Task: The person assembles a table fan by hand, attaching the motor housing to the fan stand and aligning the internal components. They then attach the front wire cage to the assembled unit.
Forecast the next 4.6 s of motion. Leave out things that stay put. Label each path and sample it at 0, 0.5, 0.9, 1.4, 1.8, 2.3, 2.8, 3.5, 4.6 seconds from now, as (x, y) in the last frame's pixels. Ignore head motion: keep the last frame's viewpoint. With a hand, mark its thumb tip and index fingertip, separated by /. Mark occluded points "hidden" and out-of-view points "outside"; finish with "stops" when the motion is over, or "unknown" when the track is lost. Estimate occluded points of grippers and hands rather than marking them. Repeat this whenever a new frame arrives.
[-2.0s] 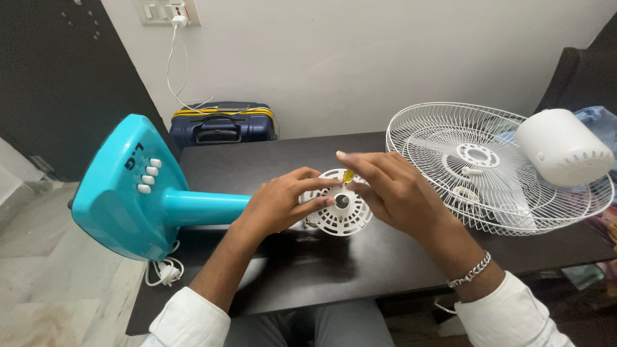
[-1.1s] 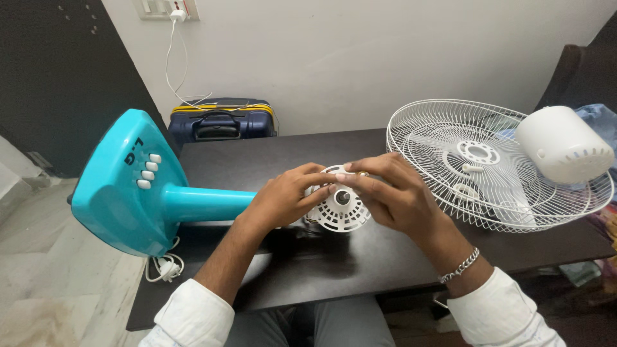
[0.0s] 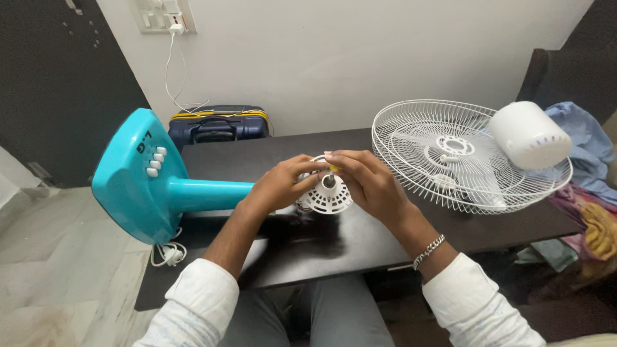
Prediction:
yellow-handled screwdriver: (333, 169) (333, 172) (331, 164) (332, 169) (332, 172) (339, 182) (338, 185) hidden hidden
left hand: (320, 179)/(327, 167) (317, 178)/(326, 168) (318, 178)/(327, 167) (319, 178)/(326, 168) (319, 181)/(328, 170) (320, 196)/(334, 173) (323, 235)/(336, 175) (311, 221)/(325, 156) (308, 218)/(321, 152)
right hand: (332, 174)/(328, 156) (330, 180)/(331, 162) (336, 167)/(329, 149) (326, 181)/(323, 164) (337, 174)/(331, 159) (344, 190)/(343, 180) (333, 205)/(336, 194) (338, 198)/(336, 185) (334, 200)/(329, 186)

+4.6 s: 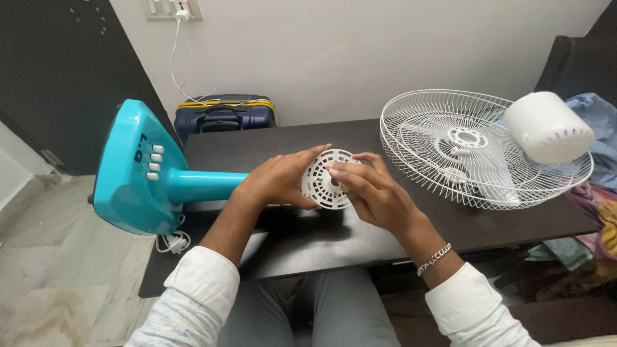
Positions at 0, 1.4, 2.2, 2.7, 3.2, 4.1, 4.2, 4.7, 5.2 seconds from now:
yellow-handled screwdriver: hidden (383, 205) (363, 211) (360, 209) (347, 199) (337, 195) (338, 194) (342, 199) (342, 197)
right hand: (340, 190)/(334, 175) (378, 208)/(393, 197) (357, 216)/(363, 203) (353, 213)/(360, 201) (342, 205)/(346, 187) (341, 199)/(331, 181) (340, 202)/(334, 181) (337, 211)/(333, 197) (339, 207)/(335, 201)

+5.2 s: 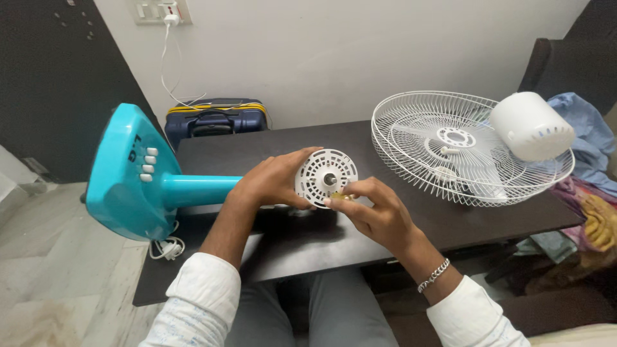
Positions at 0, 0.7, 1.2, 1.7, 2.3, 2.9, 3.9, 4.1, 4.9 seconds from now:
right hand: (333, 207)/(329, 201) (335, 211)/(327, 200) (334, 209)/(328, 199) (333, 209)/(335, 198) (329, 210)/(328, 199) (333, 211)/(325, 207) (343, 203)/(336, 188) (336, 205)/(335, 196) (335, 205)/(339, 196)

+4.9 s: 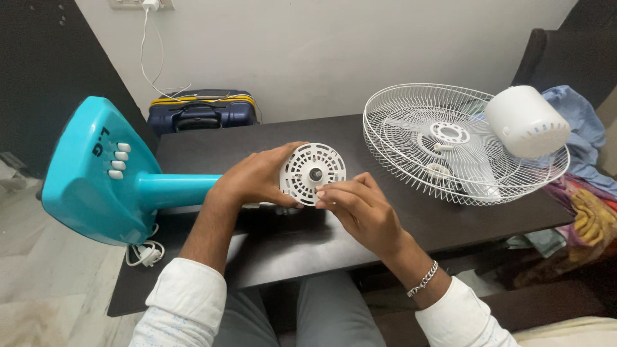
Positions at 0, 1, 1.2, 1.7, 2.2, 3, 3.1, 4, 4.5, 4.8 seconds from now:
yellow-handled screwdriver: hidden (319, 163) (316, 163) (315, 165) (311, 168) hidden hidden hidden hidden (303, 174)
right hand: (320, 206)/(324, 197) (323, 167)/(314, 136) (314, 170)/(310, 144) (308, 174)/(317, 147) (301, 178)/(309, 154) (301, 190)/(294, 181) (297, 193)/(294, 183) (299, 191)/(283, 177) (299, 183)/(289, 164) (299, 185)/(293, 161)

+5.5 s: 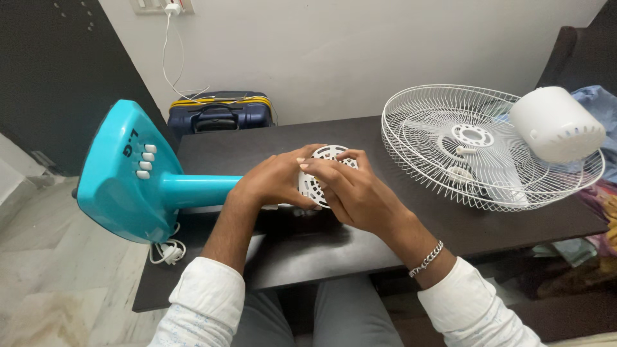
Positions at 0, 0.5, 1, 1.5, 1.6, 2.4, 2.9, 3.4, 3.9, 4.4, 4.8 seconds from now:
teal fan stand with motor: (190, 190) (190, 190) (188, 191) (189, 192) (188, 191) (188, 191) (188, 190) (190, 188) (188, 183) (192, 184) (198, 180)
yellow-handled screwdriver: (320, 184) (319, 190) (323, 175) (323, 174) (324, 174) (325, 171) (402, 171) (386, 209) (367, 174) (359, 155) (364, 155)
left hand: (312, 208)/(326, 152) (316, 204)/(327, 147) (313, 210)/(323, 147) (314, 208)/(329, 158) (310, 207)/(323, 151) (312, 210)/(324, 150) (312, 208)/(323, 143) (310, 199)/(314, 134) (284, 198)/(269, 139) (249, 220)/(246, 177) (253, 204)/(255, 173)
right hand: (317, 186)/(306, 167) (308, 200)/(297, 194) (317, 185)/(320, 172) (318, 181)/(302, 163) (318, 188)/(301, 171) (314, 181)/(323, 164) (429, 147)/(413, 145) (393, 182)/(385, 191) (336, 195)/(360, 153) (332, 188)/(347, 148) (338, 176)/(354, 148)

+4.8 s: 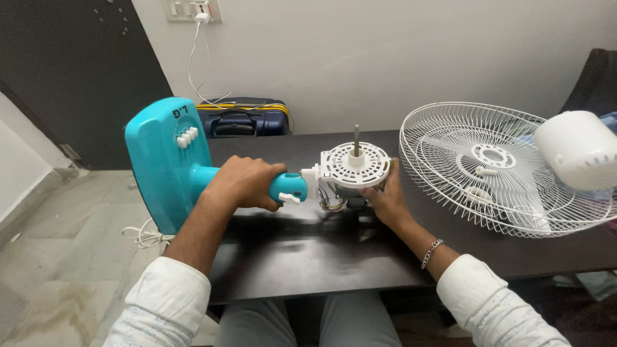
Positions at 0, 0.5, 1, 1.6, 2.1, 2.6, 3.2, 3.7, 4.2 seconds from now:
teal fan stand with motor: (224, 181) (222, 179) (221, 174) (226, 164) (276, 128) (331, 128) (362, 150) (359, 158) (360, 164)
yellow-handled screwdriver: (386, 168) (391, 169) (388, 175) (395, 175) (375, 187) (374, 202) (376, 182) (377, 182) (370, 186)
left hand: (274, 208)/(278, 178) (274, 206)/(276, 178) (275, 184)/(277, 167) (275, 174)/(278, 160) (307, 157)/(317, 152) (329, 162)/(348, 158) (357, 167)/(378, 160) (335, 231)/(334, 186) (278, 258)/(305, 213)
right hand: (360, 186)/(376, 160) (358, 192)/(378, 160) (354, 199)/(379, 167) (379, 217)/(386, 154) (402, 190)/(356, 175) (390, 210)/(359, 187) (363, 178)/(363, 164) (363, 179)/(366, 174) (355, 184)/(364, 168)

